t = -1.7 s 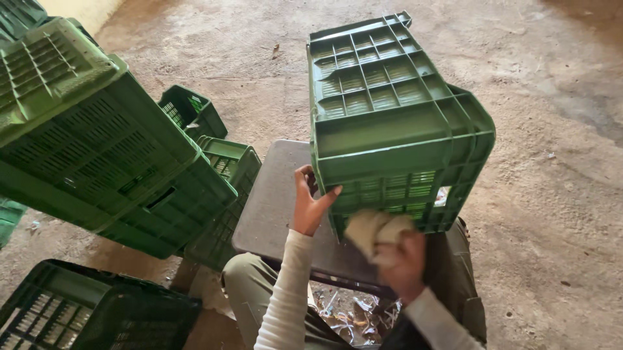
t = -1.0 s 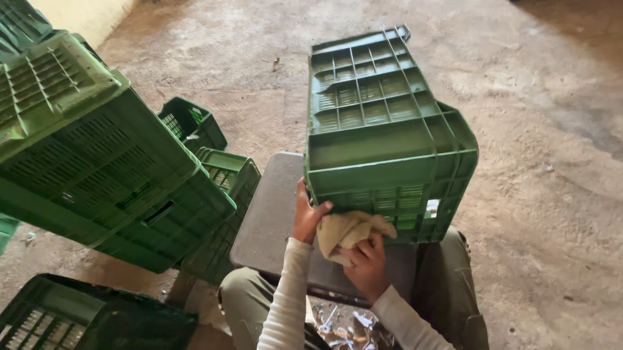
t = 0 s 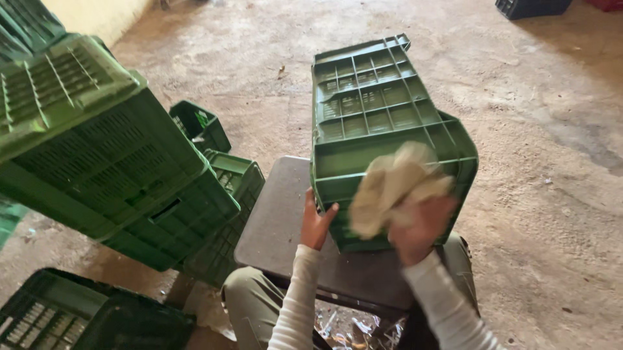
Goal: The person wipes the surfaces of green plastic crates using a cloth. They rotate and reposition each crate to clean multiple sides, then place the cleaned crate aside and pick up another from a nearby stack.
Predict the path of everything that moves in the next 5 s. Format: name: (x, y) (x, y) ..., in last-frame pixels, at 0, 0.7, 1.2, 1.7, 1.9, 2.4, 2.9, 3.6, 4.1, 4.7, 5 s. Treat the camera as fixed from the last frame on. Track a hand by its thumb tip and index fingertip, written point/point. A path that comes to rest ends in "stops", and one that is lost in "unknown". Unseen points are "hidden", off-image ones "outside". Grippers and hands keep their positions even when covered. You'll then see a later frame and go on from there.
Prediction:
beige cloth: (394, 185) (424, 241) (457, 161) (431, 241) (435, 245) (456, 252) (310, 236) outside outside (353, 266) (352, 269)
green plastic crate: (387, 141) (387, 143) (369, 147) (390, 142) (396, 142) (410, 147) (52, 247) outside outside (64, 253) (64, 253)
left hand: (338, 207)/(321, 186) (347, 214)/(320, 187) (338, 217)/(318, 198) (356, 215)/(329, 190) (358, 212)/(329, 188) (403, 210)/(348, 174) (252, 332)/(192, 280) outside outside outside outside
right hand: (395, 207)/(413, 195) (450, 224)/(445, 226) (422, 138)/(432, 125) (456, 231)/(458, 224) (468, 223)/(461, 208) (507, 232)/(492, 224) (263, 270)/(262, 205) outside (217, 330)/(193, 311) (393, 247)/(395, 234) (384, 252)/(386, 242)

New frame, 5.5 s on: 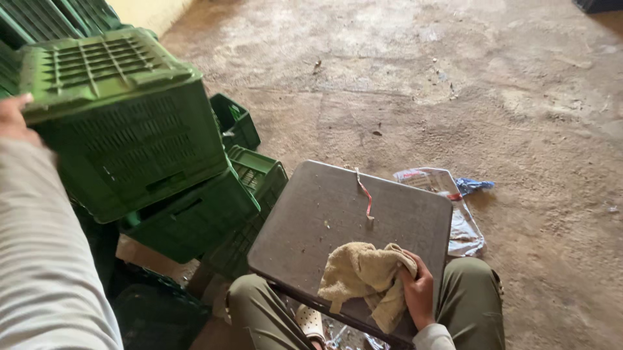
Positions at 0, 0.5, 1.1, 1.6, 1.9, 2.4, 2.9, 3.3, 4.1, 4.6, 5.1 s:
beige cloth: (365, 277) (363, 286) (455, 226) (475, 321) (527, 328) (561, 222) (424, 198) (427, 174) (445, 208) (420, 111) (329, 121)
green plastic crate: (122, 122) (82, 63) (258, 129) (338, 195) (334, 216) (340, 198) (335, 194) (341, 197) (325, 194) (341, 202) (337, 192)
left hand: (66, 110)/(48, 119) (91, 31)/(65, 22) (216, 34)/(196, 12) (246, 72)/(236, 52) (253, 105)/(247, 102) (265, 110)/(262, 106) (271, 113)/(262, 109) (282, 117)/(270, 109) (384, 203)/(382, 167) (401, 214)/(386, 171) (329, 157)/(324, 156)
right hand: (401, 264)/(401, 251) (395, 276)/(393, 261) (485, 239)/(481, 226) (519, 264)/(510, 254) (536, 248)/(518, 238) outside (427, 216)/(453, 167) (420, 173)/(419, 153) (455, 218)/(467, 187) (424, 109)/(422, 97) (337, 120)/(327, 105)

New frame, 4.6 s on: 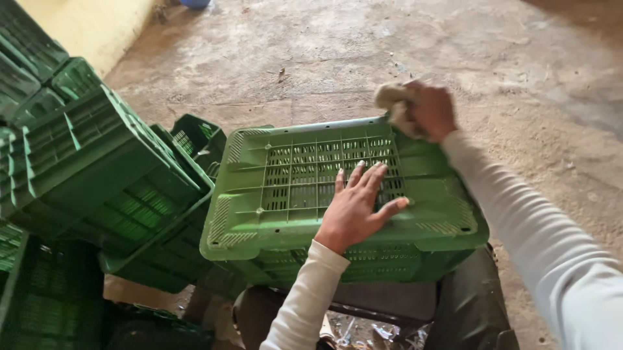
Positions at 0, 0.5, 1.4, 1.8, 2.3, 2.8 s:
beige cloth: (400, 105) (317, 124) (334, 187) (432, 178) (321, 193) (418, 212)
green plastic crate: (341, 199) (336, 190) (340, 186) (327, 185) (336, 192) (329, 195)
left hand: (401, 201)/(380, 163) (325, 157)/(320, 157) (282, 157)/(306, 155) (286, 162)/(304, 156) (278, 165)/(296, 158) (192, 193)/(187, 191)
right hand: (403, 103)/(400, 91) (325, 122)/(313, 109) (351, 212)/(343, 202) (447, 195)/(441, 178) (335, 224)/(323, 209) (425, 233)/(436, 215)

